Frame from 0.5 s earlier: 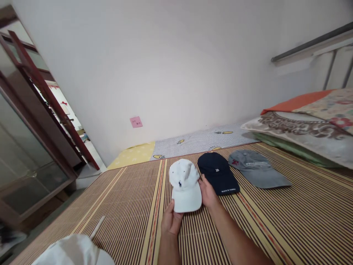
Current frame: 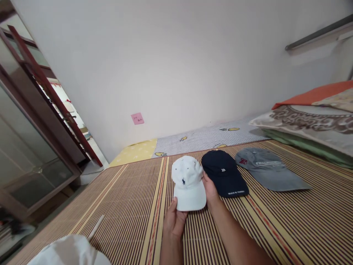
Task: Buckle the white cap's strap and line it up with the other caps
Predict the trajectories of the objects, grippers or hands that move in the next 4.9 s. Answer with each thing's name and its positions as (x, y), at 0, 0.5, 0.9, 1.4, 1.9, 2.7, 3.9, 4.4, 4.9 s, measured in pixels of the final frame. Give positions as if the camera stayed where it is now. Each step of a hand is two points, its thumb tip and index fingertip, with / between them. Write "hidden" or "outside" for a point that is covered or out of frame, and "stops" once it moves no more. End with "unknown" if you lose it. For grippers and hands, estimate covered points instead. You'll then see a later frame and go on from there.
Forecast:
white cap with small dark pony logo: (188, 183) (188, 179) (188, 175) (187, 173) (186, 175) (188, 172) stops
left hand: (177, 196)/(178, 189) (183, 201)/(179, 194) (180, 199)/(176, 191) (181, 195)/(176, 190) (182, 196)/(178, 192) (185, 197)/(185, 193) unknown
right hand: (200, 170)/(191, 169) (200, 171)/(195, 174) (198, 175)/(197, 171) (196, 170)/(196, 170) (195, 174)/(196, 173) (198, 178)/(197, 173) (197, 175)/(195, 170) (225, 198)/(226, 208) (237, 188)/(243, 196)

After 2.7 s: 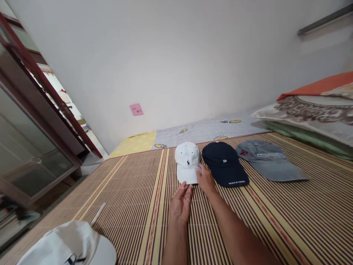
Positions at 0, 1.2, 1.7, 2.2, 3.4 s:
right hand: (197, 169)/(197, 164) (197, 165)/(195, 161) (225, 187)/(225, 196) (236, 178)/(243, 185) (225, 188)/(227, 191)

